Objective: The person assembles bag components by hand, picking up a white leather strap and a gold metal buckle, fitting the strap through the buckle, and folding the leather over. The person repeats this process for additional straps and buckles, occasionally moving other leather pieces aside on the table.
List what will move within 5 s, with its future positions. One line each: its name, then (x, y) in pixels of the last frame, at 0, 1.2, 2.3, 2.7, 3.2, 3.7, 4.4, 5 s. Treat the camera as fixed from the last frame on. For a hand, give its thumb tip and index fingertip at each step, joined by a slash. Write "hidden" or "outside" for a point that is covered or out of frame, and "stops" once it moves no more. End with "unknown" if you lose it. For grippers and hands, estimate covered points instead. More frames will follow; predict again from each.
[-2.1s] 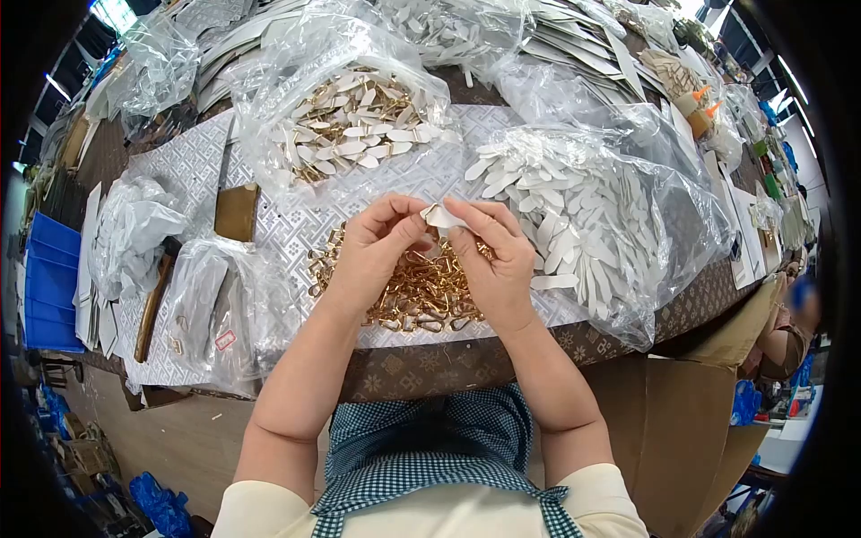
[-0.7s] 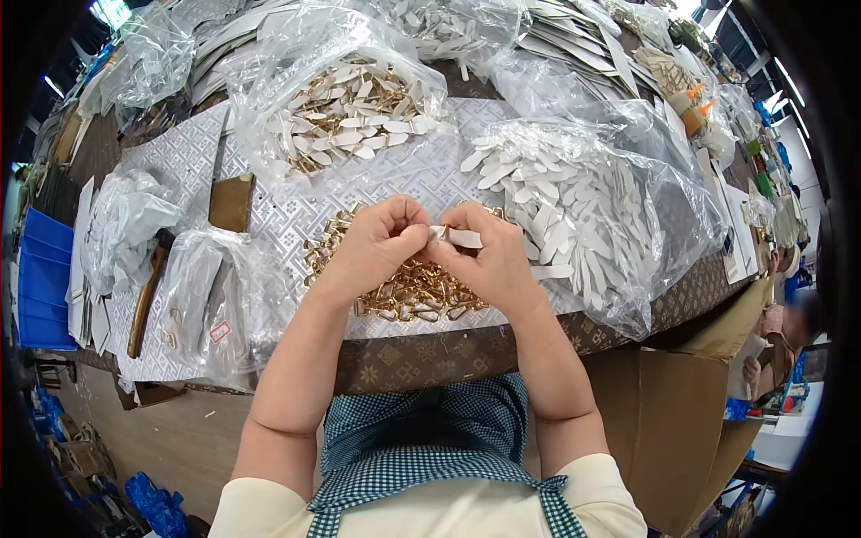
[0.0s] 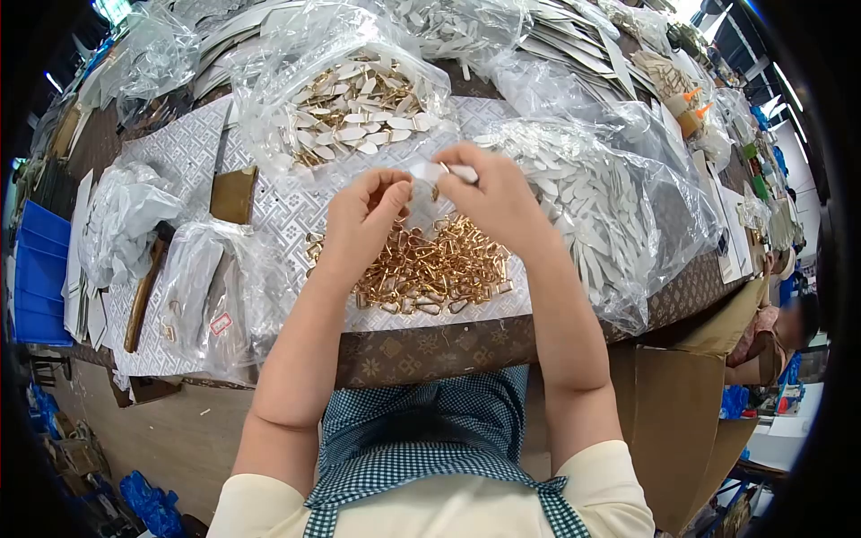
white leather strap: hidden (512, 228) (463, 213) (461, 219) (464, 217) (457, 226) (451, 193) hidden
left hand: (402, 185)/(405, 181) (419, 196)/(421, 191) (424, 208)/(433, 193) (434, 217)/(432, 203) (429, 210)/(429, 207) (426, 218)/(425, 223) (407, 188)/(413, 191) (455, 241)/(450, 222)
right hand: (441, 179)/(439, 161) (523, 223)/(525, 219) (452, 214)/(463, 202) (446, 224)/(455, 212) (451, 220)/(457, 212) (435, 234)/(437, 205) (451, 200)/(450, 189) (515, 226)/(518, 224)

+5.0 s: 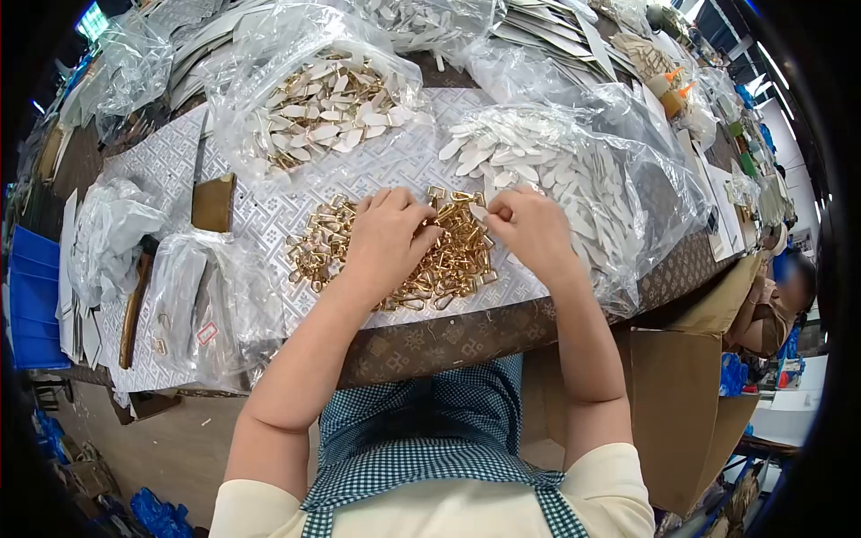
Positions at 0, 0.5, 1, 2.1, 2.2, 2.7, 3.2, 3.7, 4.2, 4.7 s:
white leather strap: (482, 213) (486, 213) (445, 181) (433, 224) (436, 227) (431, 223) (422, 172) hidden hidden hidden
gold metal buckle: hidden (408, 188) (401, 194) (411, 218) (414, 220) (427, 223) (407, 187) hidden hidden hidden
white leather strap: (532, 255) (532, 255) (532, 255) (532, 255) (532, 255) (532, 255) (532, 255) (532, 255) (527, 244) (474, 196)
left hand: (435, 234)/(428, 215) (408, 205)/(400, 199) (388, 186)/(391, 174) (404, 207)/(404, 214) (405, 212)/(406, 218) (404, 211)/(402, 219) (380, 182)/(384, 178) (430, 208)/(434, 188) (414, 212)/(410, 204) (393, 193)/(391, 196)
right hand: (495, 215)/(499, 213) (501, 216)/(502, 209) (461, 172)/(443, 175) (413, 229)/(411, 201) (411, 231)/(412, 203) (420, 228)/(427, 213) (427, 177)/(423, 162) (494, 196)/(492, 184) (528, 249)/(525, 245) (480, 180)/(463, 195)

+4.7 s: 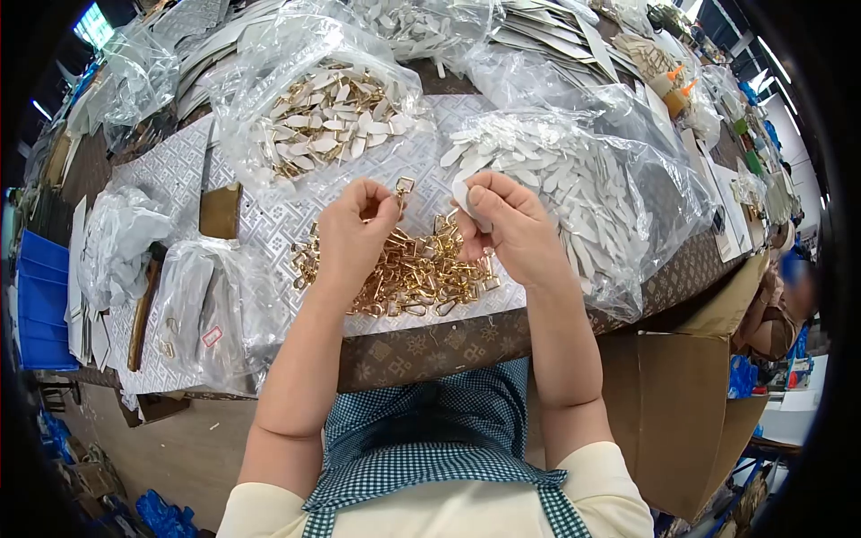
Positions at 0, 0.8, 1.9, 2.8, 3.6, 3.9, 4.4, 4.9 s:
white leather strap: (470, 202) (439, 202) (446, 228) (437, 227) hidden hidden hidden hidden
gold metal buckle: (402, 192) (433, 204) (424, 225) (429, 225) hidden hidden hidden hidden
white leather strap: hidden hidden hidden hidden hidden hidden (534, 223) (432, 200)
gold metal buckle: hidden hidden hidden hidden hidden hidden (475, 199) (409, 199)
left hand: (393, 201)/(391, 203) (430, 219)/(426, 195) (418, 215)/(415, 227) (407, 213)/(409, 224) (384, 188)/(386, 184) (416, 209)/(416, 200) (471, 207)/(462, 195) (396, 199)/(400, 191)
right hand: (476, 186)/(460, 201) (452, 196)/(448, 193) (419, 241)/(422, 209) (418, 238)/(430, 221) (443, 119)/(443, 91) (533, 213)/(515, 200) (536, 191)/(533, 187) (448, 199)/(436, 197)

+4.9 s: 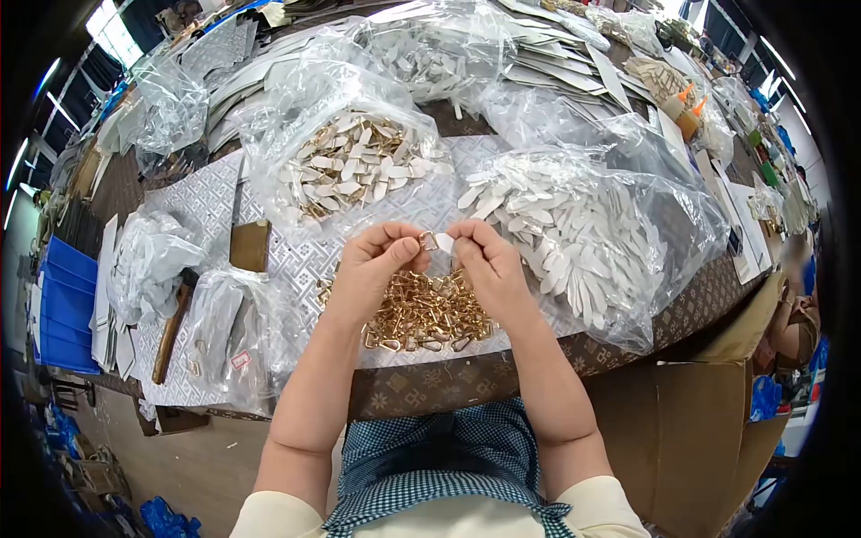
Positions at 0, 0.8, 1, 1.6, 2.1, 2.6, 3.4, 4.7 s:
white leather strap: (447, 243) (442, 258) (450, 254) (448, 274) (456, 274) (410, 195) hidden hidden
gold metal buckle: (425, 242) (436, 257) (441, 260) hidden hidden (411, 215) hidden hidden
left hand: (413, 243)/(416, 235) (424, 251)/(429, 252) (429, 254)/(433, 251) (420, 266)/(417, 265) (424, 268)/(419, 271) (352, 223)/(347, 217) (413, 254)/(410, 246) (413, 244)/(415, 238)
right hand: (461, 242)/(450, 240) (455, 257)/(448, 252) (462, 254)/(454, 251) (431, 272)/(431, 252) (441, 268)/(446, 262) (414, 203)/(420, 186) (532, 239)/(527, 220) (436, 253)/(438, 228)

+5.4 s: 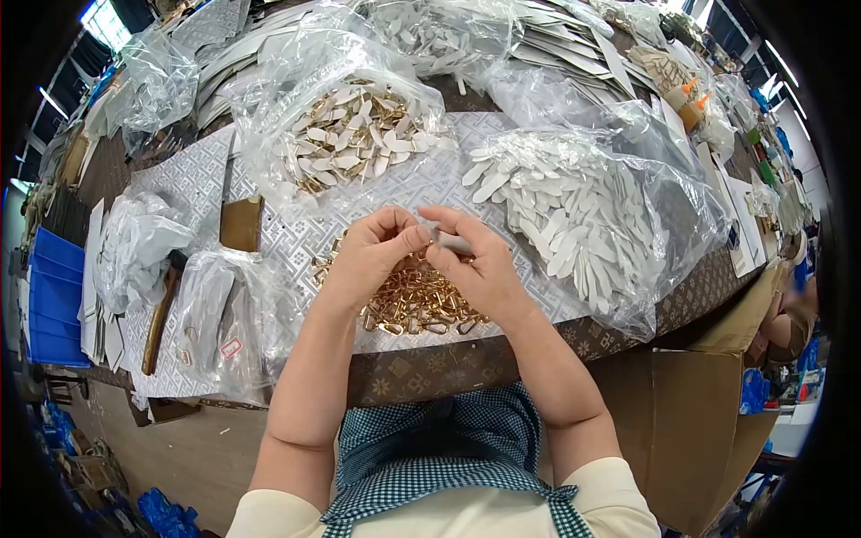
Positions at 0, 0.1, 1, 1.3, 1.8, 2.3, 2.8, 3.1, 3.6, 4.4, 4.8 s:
white leather strap: hidden hidden hidden hidden (482, 214) (497, 218) (450, 221) (445, 230) (460, 252) (458, 252) (448, 243)
gold metal buckle: hidden hidden hidden hidden (427, 218) (418, 216) (424, 220) (443, 229) (439, 248) (439, 250) (448, 244)
left hand: (424, 228)/(419, 237) (428, 231)/(421, 242) (421, 237)/(420, 219) (431, 259)/(422, 245) (408, 217)/(413, 210) (404, 211)/(408, 205) (407, 212)/(415, 205) (431, 229)/(432, 222) (431, 237)/(430, 248) (433, 240)/(432, 251) (423, 230)/(421, 241)
right hand: (431, 248)/(427, 217) (430, 250)/(431, 226) (465, 164)/(460, 143) (491, 200)/(487, 189) (491, 205)/(493, 203) (502, 220)/(497, 211) (455, 230)/(450, 224) (454, 231)/(445, 225) (430, 267)/(441, 240) (432, 262)/(437, 239) (447, 252)/(444, 237)

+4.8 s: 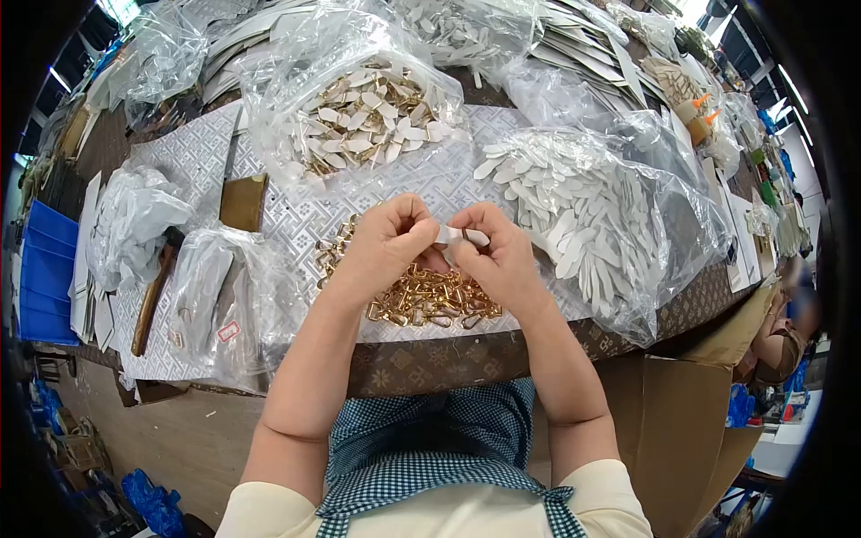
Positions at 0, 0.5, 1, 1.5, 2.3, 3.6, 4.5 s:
white leather strap: hidden hidden hidden (494, 217) (470, 220) hidden hidden
white leather strap: hidden hidden hidden hidden hidden (506, 238) (476, 201)
left hand: (438, 221)/(434, 232) (452, 234)/(459, 208) (450, 244)/(448, 231) (444, 243)/(439, 227) (455, 225)/(446, 224) (455, 229)/(455, 207) (434, 206)/(439, 191)
right hand: (460, 245)/(457, 229) (481, 145)/(481, 130) (539, 235)/(540, 223) (501, 197)/(495, 196) (474, 233)/(467, 217) (490, 183)/(488, 174) (485, 205)/(472, 199)

